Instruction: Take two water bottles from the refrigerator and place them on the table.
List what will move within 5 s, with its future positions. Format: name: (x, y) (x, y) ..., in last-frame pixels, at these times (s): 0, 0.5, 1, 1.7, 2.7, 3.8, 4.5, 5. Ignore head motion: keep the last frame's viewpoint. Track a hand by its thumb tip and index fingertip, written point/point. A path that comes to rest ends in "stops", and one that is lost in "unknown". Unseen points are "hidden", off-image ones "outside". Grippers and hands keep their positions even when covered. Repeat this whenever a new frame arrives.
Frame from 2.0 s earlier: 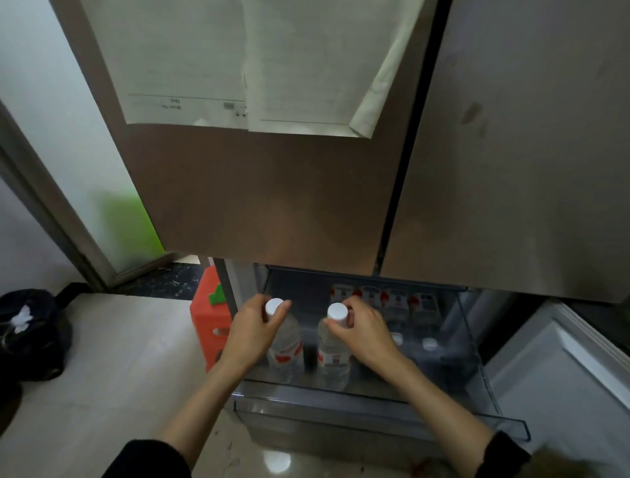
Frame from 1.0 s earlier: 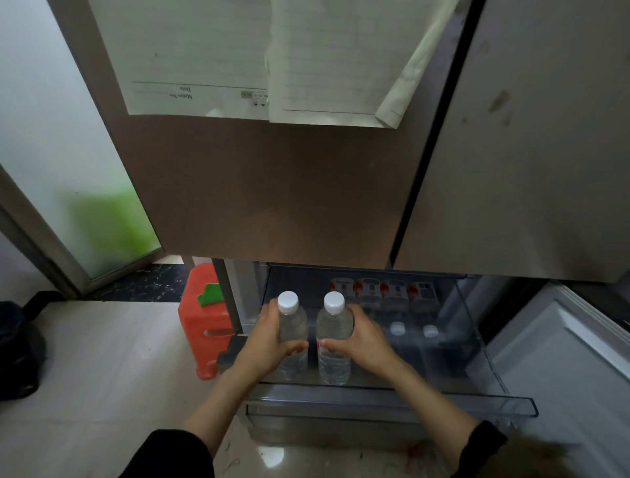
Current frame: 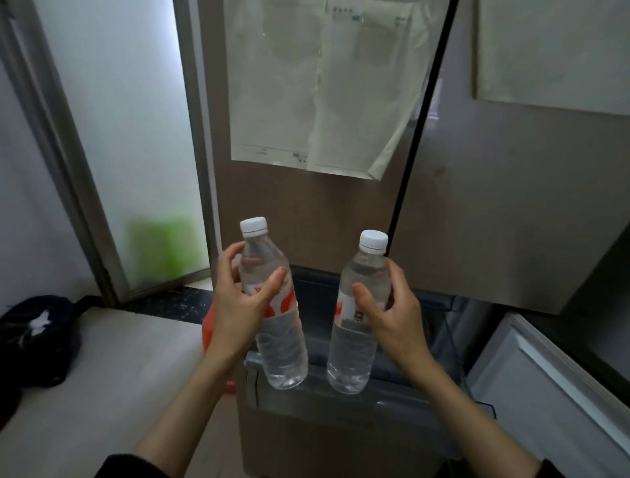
clear water bottle with red label: (273, 307) outside hidden hidden hidden hidden hidden hidden
clear water bottle with red label: (358, 313) outside hidden hidden hidden hidden hidden hidden
left hand: (285, 277)/(255, 241) (85, 414)/(8, 386) unknown
right hand: (353, 288)/(366, 260) (153, 412)/(173, 352) unknown

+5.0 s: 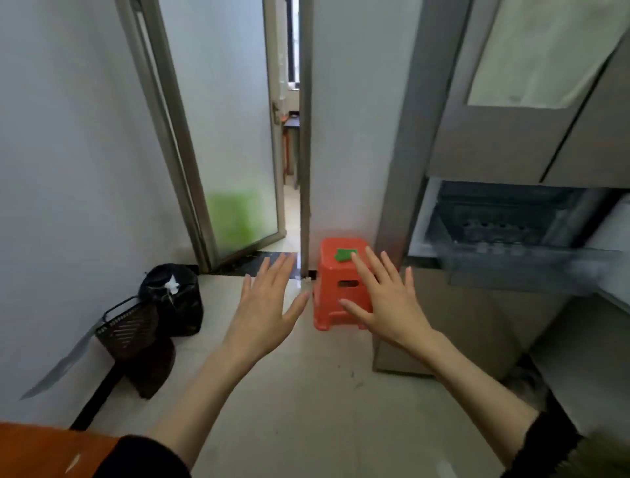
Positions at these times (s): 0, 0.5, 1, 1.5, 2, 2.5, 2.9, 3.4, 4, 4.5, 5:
clear water bottle with red label: (471, 234) (471, 234) (471, 234) (471, 234) (478, 240) (479, 239) (480, 224) (495, 229) (501, 235) (495, 231) (526, 187)
clear water bottle with red label: (486, 235) (486, 235) (486, 235) (486, 235) (496, 241) (499, 240) (508, 229) (522, 229) (521, 234) (524, 234) (558, 185)
left hand: (306, 289)/(291, 248) (520, 268)/(503, 235) (535, 227)/(523, 207) (503, 233)/(492, 228) (493, 243)/(483, 248) (490, 249)/(492, 248) (489, 226)/(473, 227) (503, 209)/(493, 208) (520, 233)/(502, 216) (512, 229)/(486, 211) (547, 175)/(514, 162)
right hand: (338, 297)/(354, 246) (552, 281)/(570, 241) (558, 236)/(568, 214) (524, 232)/(522, 232) (502, 241)/(502, 249) (499, 246)/(508, 247) (524, 239)/(528, 241) (529, 213)/(539, 211) (523, 225)/(524, 214) (523, 233)/(523, 217) (559, 187)/(564, 160)

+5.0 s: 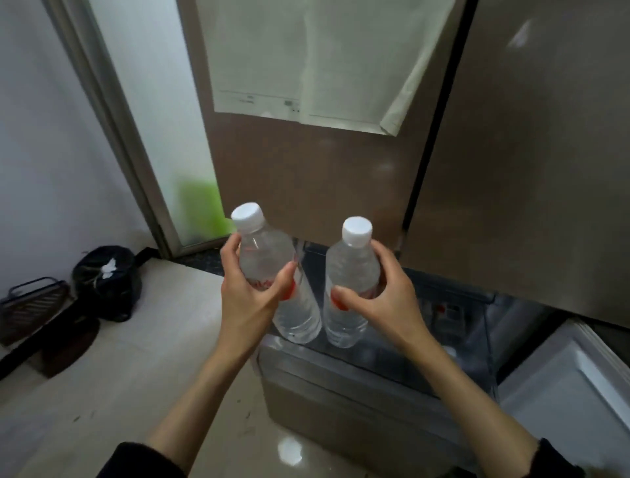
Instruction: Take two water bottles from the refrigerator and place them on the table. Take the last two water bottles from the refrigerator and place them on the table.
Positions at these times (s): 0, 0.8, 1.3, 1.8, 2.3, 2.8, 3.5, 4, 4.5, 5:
clear water bottle with red label: (279, 276) outside outside outside outside outside outside outside hidden hidden
clear water bottle with red label: (350, 283) outside outside outside outside outside outside outside hidden hidden
left hand: (296, 266)/(252, 228) outside unknown
right hand: (332, 291)/(357, 239) outside outside outside outside outside outside outside outside (105, 417)/(177, 349)

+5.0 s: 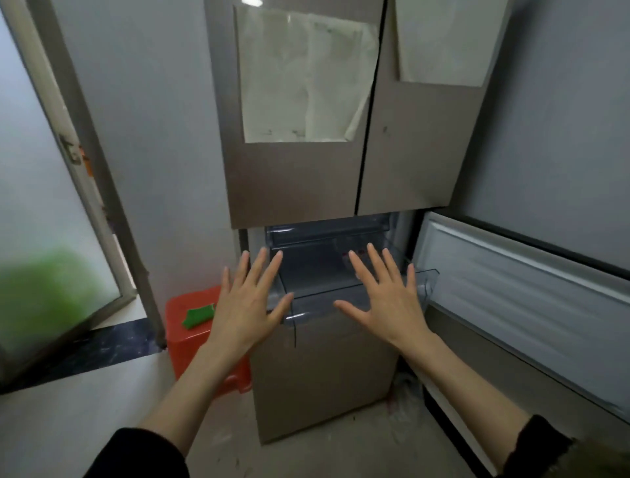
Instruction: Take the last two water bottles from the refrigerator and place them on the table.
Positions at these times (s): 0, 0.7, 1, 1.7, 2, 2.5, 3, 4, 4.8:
clear water bottle with red label: (345, 246) (345, 246) (345, 246) (357, 268) (352, 265) (351, 259) (342, 269) (338, 272) (355, 226)
clear water bottle with red label: (369, 243) (369, 243) (369, 243) (376, 264) (374, 261) (382, 246) (384, 259) (369, 262) (399, 218)
left hand: (292, 291)/(278, 248) (369, 263)/(358, 245) (368, 271)/(356, 263) (366, 274)/(364, 276) (356, 280)/(357, 278) (346, 260)/(335, 261) (342, 247)/(333, 249) (352, 271)/(330, 254) (374, 210)/(332, 197)
right hand: (335, 300)/(354, 246) (392, 256)/(396, 238) (390, 259)/(389, 259) (378, 269)/(383, 270) (380, 273)/(382, 273) (387, 252)/(393, 248) (378, 240)/(381, 237) (363, 268)/(367, 252) (399, 210)/(388, 193)

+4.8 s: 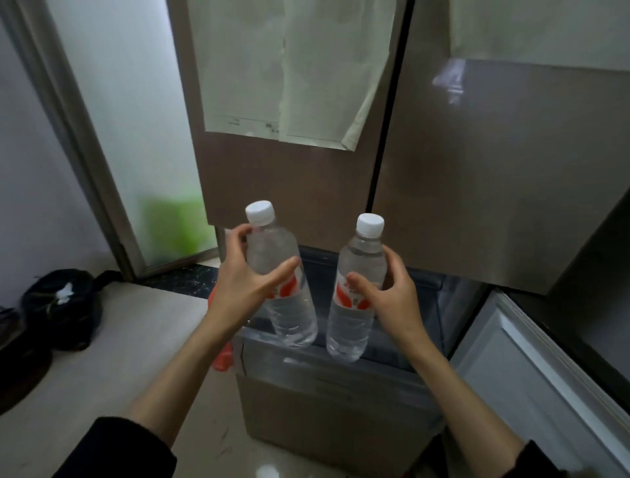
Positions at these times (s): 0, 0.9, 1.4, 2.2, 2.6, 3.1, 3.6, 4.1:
clear water bottle with red label: (281, 276) hidden hidden outside outside outside hidden hidden
clear water bottle with red label: (356, 289) outside outside outside outside outside outside outside
right hand: (349, 278)/(366, 243) outside outside outside outside outside outside outside

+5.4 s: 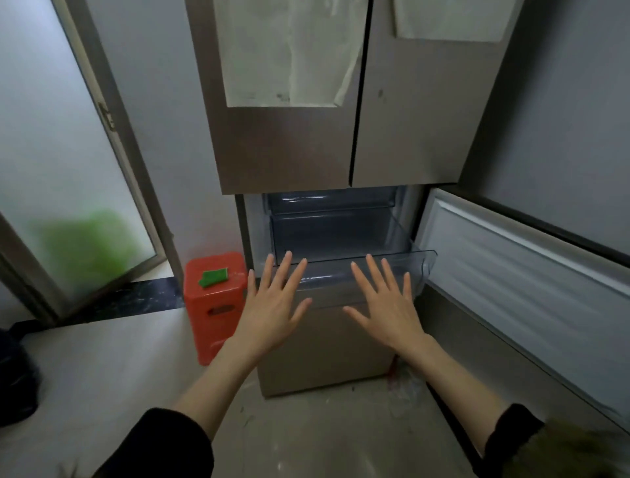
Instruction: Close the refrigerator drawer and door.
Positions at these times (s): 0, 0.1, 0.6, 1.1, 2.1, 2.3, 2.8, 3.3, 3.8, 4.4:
clear plastic refrigerator drawer: (345, 252) (345, 252) (345, 252) (351, 250) (338, 233) (337, 235) (333, 229) stops
left hand: (310, 296)/(303, 255) (323, 295)/(318, 258) (341, 281)/(337, 253) (343, 288)/(335, 254) (326, 253)/(319, 228) (324, 257)/(315, 234) (323, 241)/(312, 220) (330, 241)/(322, 224) (380, 250)/(370, 225) (530, 307)/(528, 273)
right hand: (342, 304)/(354, 258) (352, 299)/(361, 257) (375, 278)/(380, 250) (379, 286)/(380, 250) (359, 250)/(363, 222) (358, 253)/(363, 226) (353, 244)/(358, 216) (357, 237)/(363, 214) (417, 251)/(420, 224) (612, 307)/outside

